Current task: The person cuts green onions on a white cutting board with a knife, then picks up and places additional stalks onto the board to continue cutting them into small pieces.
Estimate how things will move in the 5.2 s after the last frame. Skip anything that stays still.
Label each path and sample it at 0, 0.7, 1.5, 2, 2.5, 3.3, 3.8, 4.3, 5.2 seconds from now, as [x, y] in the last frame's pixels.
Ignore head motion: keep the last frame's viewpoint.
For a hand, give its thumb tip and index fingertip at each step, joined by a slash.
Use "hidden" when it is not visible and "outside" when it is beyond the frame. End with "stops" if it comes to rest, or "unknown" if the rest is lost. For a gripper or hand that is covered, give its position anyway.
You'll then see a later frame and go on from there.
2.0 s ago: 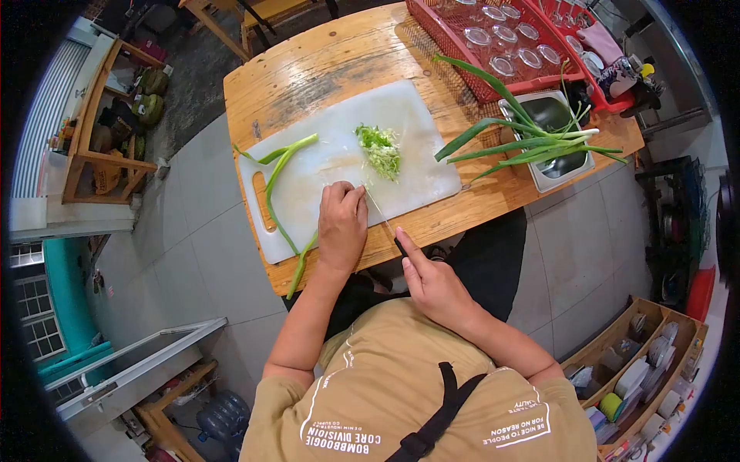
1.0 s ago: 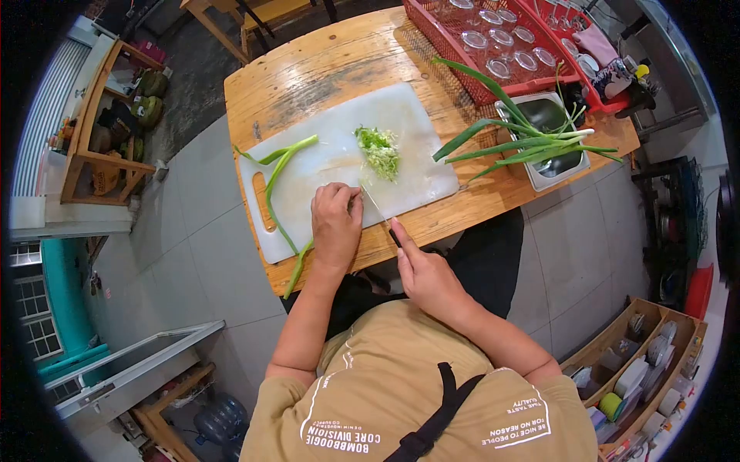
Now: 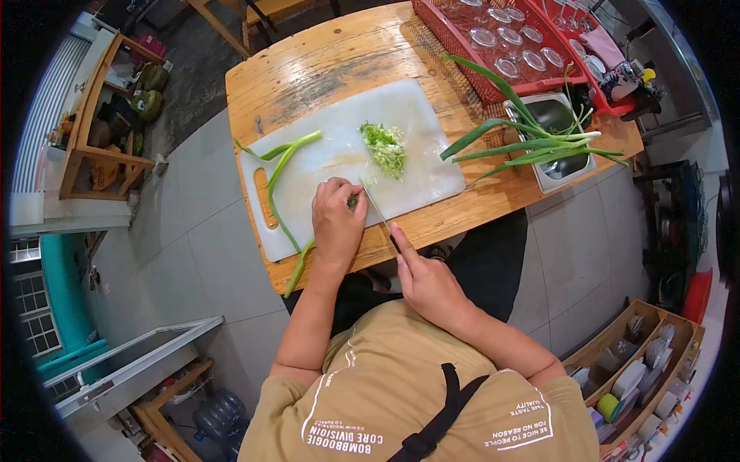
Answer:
black-handled kitchen knife: [383, 219] [390, 228] [384, 229] [376, 218] [383, 233] [375, 217] [388, 223] [373, 209] [373, 207]
right hand: [399, 263]/[398, 219] [406, 268]/[405, 225] [399, 266]/[398, 224] [390, 254]/[388, 212] [397, 264]/[393, 227] [392, 252]/[387, 215] [407, 258]/[401, 219] [393, 248]/[387, 210] [391, 252]/[389, 210]

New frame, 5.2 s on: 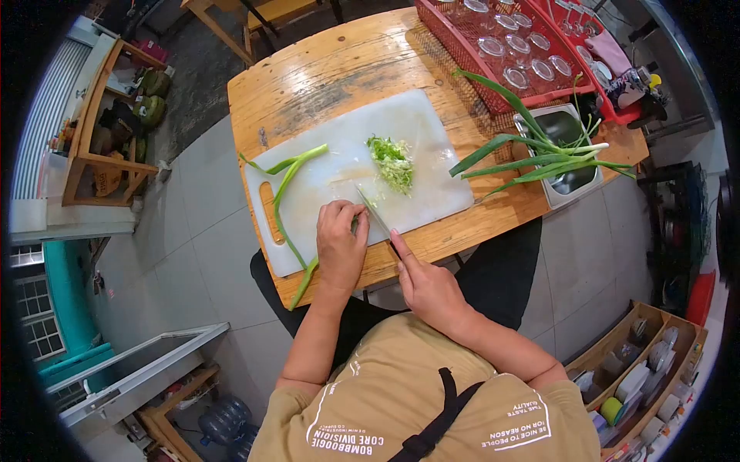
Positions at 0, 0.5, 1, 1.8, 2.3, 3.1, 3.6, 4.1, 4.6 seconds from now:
black-handled kitchen knife: [382, 224] [391, 236] [387, 230] [389, 232] [389, 240] [387, 241] [384, 233] [388, 239] [390, 239]

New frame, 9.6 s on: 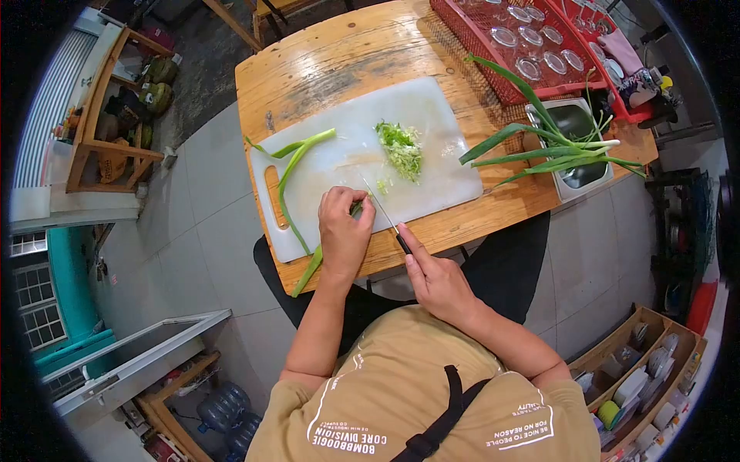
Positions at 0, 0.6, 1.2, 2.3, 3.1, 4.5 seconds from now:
black-handled kitchen knife: [390, 221] [373, 202] [382, 215] [383, 212] [390, 216] [382, 204]
right hand: [407, 259]/[403, 218] [391, 238]/[385, 201] [398, 255]/[396, 213] [400, 254]/[396, 213] [408, 255]/[405, 214] [397, 245]/[397, 204]

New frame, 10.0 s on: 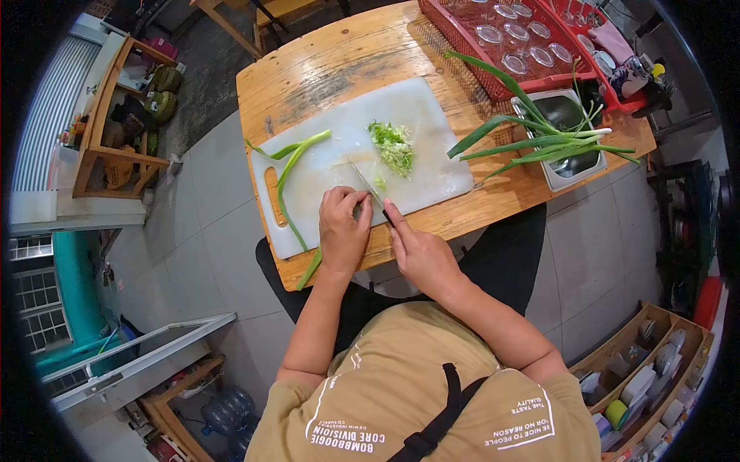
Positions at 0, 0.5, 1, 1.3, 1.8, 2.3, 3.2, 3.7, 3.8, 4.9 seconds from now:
black-handled kitchen knife: [377, 199] [384, 209] [386, 212] [379, 202] [377, 201] [386, 210] [379, 204] [392, 207] [389, 210] [383, 203]
green onion stalk: [318, 255] [321, 252] [320, 251] [321, 253] [319, 256] [321, 255] [320, 258] [314, 269] stops
right hand: [391, 235]/[389, 195] [401, 245]/[397, 205] [403, 248]/[398, 209] [395, 239]/[391, 200] [393, 238]/[389, 198] [403, 246]/[399, 207] [397, 245]/[393, 204] [409, 243]/[406, 204] [407, 245]/[402, 206] [397, 240]/[395, 200]

